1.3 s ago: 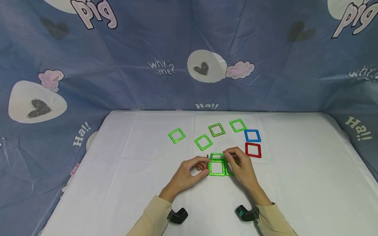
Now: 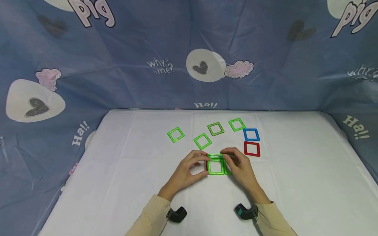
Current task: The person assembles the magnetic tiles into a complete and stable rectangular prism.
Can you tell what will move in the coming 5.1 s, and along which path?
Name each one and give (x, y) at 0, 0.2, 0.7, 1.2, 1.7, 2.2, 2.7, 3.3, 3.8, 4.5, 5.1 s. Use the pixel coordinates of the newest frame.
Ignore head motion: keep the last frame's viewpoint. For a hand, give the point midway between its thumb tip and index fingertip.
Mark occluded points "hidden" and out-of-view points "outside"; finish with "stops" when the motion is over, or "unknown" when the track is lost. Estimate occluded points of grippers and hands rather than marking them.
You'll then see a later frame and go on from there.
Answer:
right hand: (218, 155) (218, 155) (219, 153) (219, 154) (219, 153) (219, 154) (222, 152) (230, 148) (253, 142) (253, 148) (249, 152)

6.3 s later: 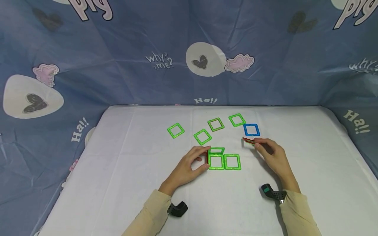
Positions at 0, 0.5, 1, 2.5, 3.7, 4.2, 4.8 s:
right hand: (251, 143) (255, 142) (259, 140) (256, 140) (256, 140) (253, 141) (246, 145)

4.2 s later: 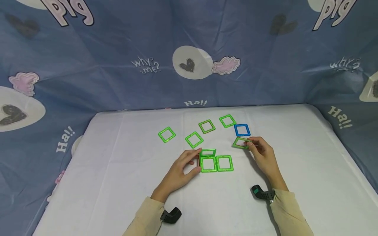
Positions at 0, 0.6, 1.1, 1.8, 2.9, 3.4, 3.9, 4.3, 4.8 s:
red and green square magnetic tile: (242, 144) (236, 146) (233, 148) (232, 147) (232, 147) (232, 148) (228, 150) stops
right hand: (244, 141) (237, 145) (235, 146) (233, 146) (233, 146) (232, 147) (228, 149) (225, 150) (225, 150)

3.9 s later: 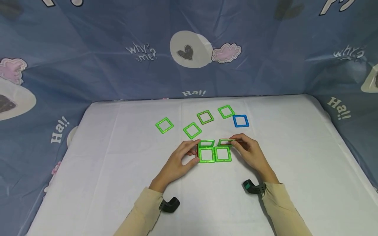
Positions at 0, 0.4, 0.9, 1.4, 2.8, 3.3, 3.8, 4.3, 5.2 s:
blue square magnetic tile: (241, 121) (241, 121) (241, 121) (241, 121) (241, 121) (240, 121) (241, 124) (241, 123) (247, 127)
right hand: (227, 141) (224, 142) (223, 142) (223, 142) (241, 131) (239, 126) (237, 129) (240, 127) (245, 124)

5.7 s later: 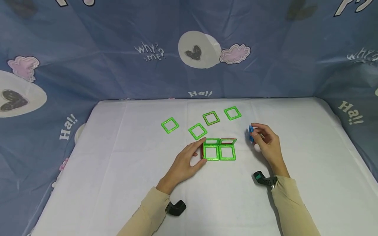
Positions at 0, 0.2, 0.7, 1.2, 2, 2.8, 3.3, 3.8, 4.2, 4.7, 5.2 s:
blue square magnetic tile: (252, 134) (252, 135) (249, 139) (245, 143) (243, 148) (240, 150) stops
right hand: (249, 129) (248, 130) (246, 133) (243, 137) (240, 142) (237, 144) (236, 144) (235, 143) (234, 142) (233, 140) (233, 139)

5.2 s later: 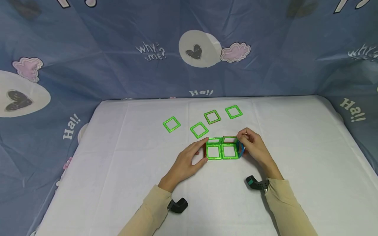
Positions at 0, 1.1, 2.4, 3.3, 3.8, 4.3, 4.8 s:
green square magnetic tile: (234, 111) (234, 111) (233, 112) (237, 119) (244, 119) stops
right hand: (234, 137) (242, 132) (230, 119) (236, 123) (248, 120) (251, 118) (251, 117)

